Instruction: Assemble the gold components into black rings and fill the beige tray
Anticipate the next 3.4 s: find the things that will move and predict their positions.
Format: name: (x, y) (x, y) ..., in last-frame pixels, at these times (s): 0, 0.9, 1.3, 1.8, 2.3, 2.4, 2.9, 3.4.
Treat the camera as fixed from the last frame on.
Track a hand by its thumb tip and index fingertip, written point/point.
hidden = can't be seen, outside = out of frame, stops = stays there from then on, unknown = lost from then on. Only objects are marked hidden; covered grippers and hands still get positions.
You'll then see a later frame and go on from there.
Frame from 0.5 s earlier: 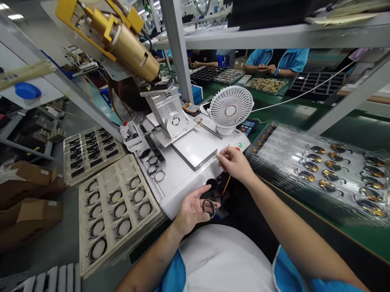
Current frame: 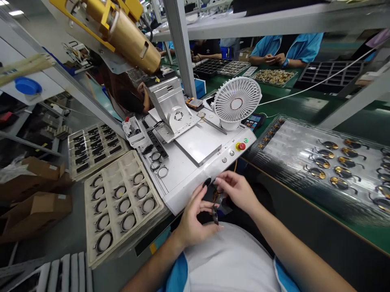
black ring with silver rim: (215, 214) (221, 216) (208, 198) (210, 201) (208, 200) (208, 200) (206, 191) (207, 189)
round black and gold component: (211, 191) (222, 193) (213, 199) (210, 201) (209, 200) (209, 200) (206, 191) (207, 188)
left hand: (222, 229)/(206, 187) (226, 235)/(221, 195) (209, 211)/(205, 188) (211, 215)/(203, 192) (210, 213)/(202, 191) (210, 213)/(202, 191) (209, 202)/(201, 182) (216, 198)/(201, 171)
right hand: (215, 176)/(217, 176) (222, 187)/(222, 188) (210, 200)/(219, 199) (207, 202)/(216, 192) (205, 200)/(215, 191) (203, 200)/(213, 194) (201, 192)/(210, 192) (215, 140)/(224, 146)

